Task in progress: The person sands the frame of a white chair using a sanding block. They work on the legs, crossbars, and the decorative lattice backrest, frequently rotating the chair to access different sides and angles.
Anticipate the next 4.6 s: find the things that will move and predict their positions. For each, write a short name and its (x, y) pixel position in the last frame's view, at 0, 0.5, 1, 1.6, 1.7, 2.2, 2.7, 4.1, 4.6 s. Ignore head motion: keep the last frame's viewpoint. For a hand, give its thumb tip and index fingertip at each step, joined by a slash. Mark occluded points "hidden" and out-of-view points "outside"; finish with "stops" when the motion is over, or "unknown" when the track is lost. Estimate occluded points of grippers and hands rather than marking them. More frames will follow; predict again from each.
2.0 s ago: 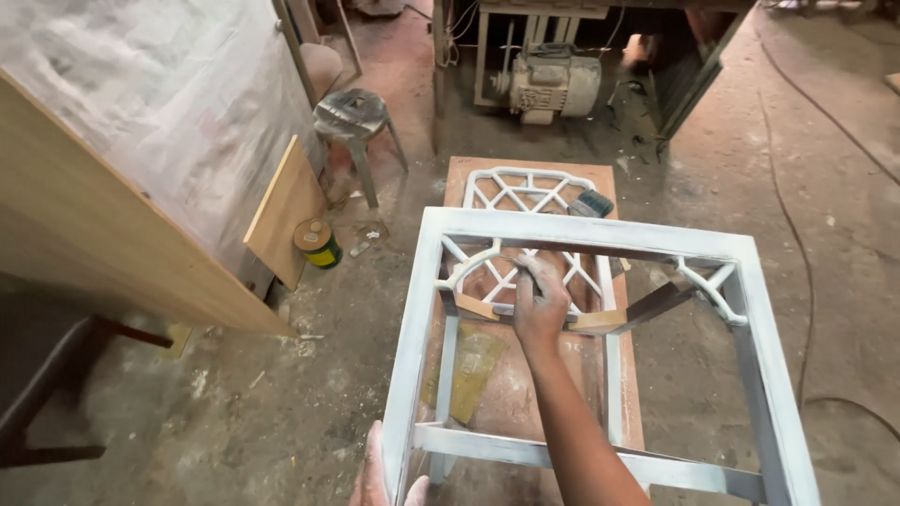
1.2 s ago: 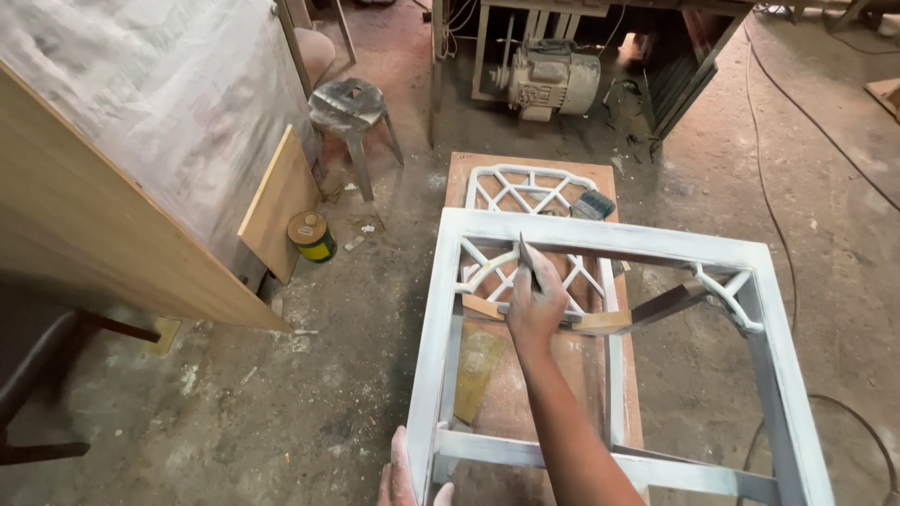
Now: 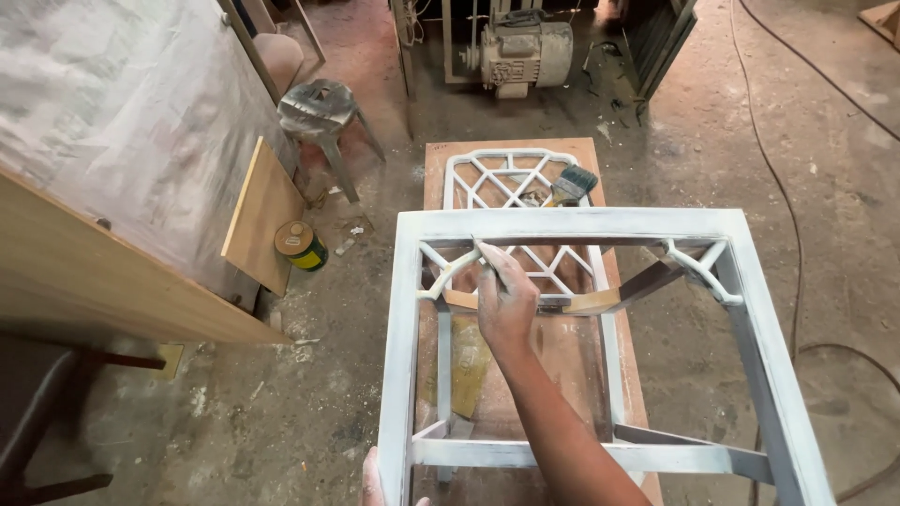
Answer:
folded gray sandpaper: (488, 261) (490, 257) (494, 249) (497, 246) (492, 256) (493, 278) (520, 301) (490, 291) (487, 301)
right hand: (491, 266)/(482, 242) (494, 264)/(484, 239) (495, 256)/(485, 237) (502, 255)/(501, 260) (492, 255)/(485, 238) (491, 271)/(484, 251) (514, 287)/(522, 279) (487, 267)/(482, 254) (484, 271)/(482, 254)

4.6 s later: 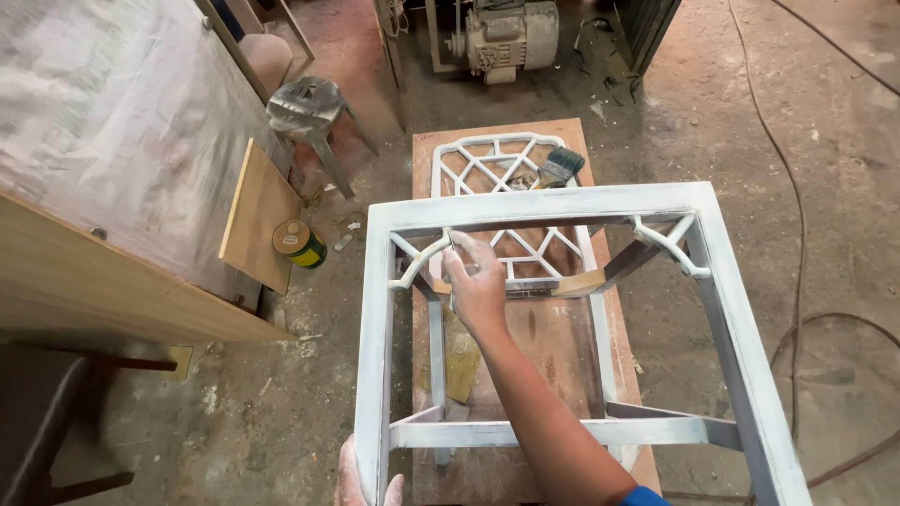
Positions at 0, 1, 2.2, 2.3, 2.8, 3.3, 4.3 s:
folded gray sandpaper: (456, 278) (475, 282) (458, 249) (458, 249) (459, 246) (435, 268) (433, 272)
right hand: (449, 249)/(449, 233) (468, 254)/(481, 261) (457, 251)/(443, 252) (458, 247)/(444, 245) (453, 251)/(451, 231) (454, 241)/(445, 249) (453, 242)/(445, 252)

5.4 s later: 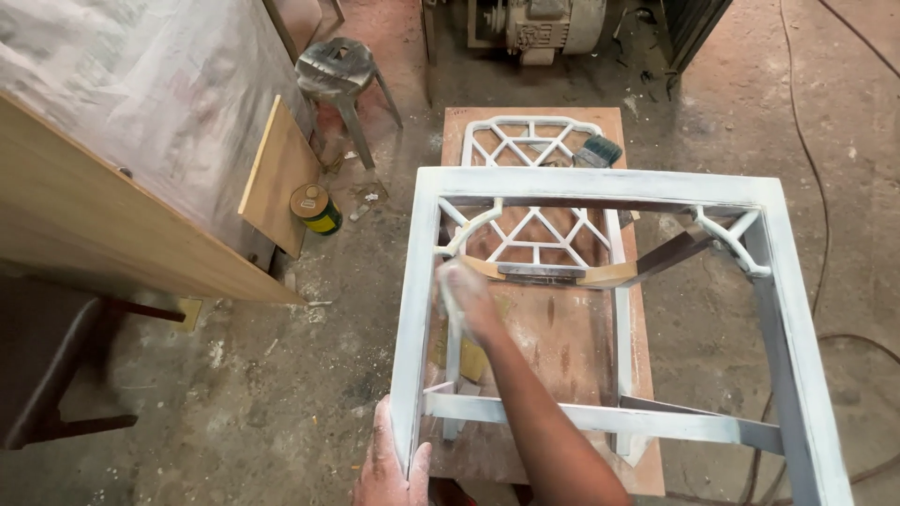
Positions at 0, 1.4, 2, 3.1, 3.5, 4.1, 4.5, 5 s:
white wooden chair with lattice back: (598, 284) (526, 335) (511, 343) (512, 329) (511, 319) (511, 309) (520, 299) (579, 272)
folded gray sandpaper: (451, 292) (444, 276) (444, 282) (448, 277) (457, 309) (443, 263) (533, 337) (555, 326)
left hand: (425, 452)/(380, 400) (410, 449)/(385, 383) (408, 457)/(383, 388) (408, 455)/(383, 390) (410, 454)/(386, 387) (406, 445)/(384, 379) (427, 423)/(396, 349) (462, 327)/(445, 289)
right hand: (459, 256)/(453, 273) (435, 253)/(435, 235) (434, 258)/(431, 244) (443, 258)/(434, 249) (443, 285)/(440, 273) (437, 249)/(432, 241) (512, 335)/(529, 328) (550, 346)/(563, 349)

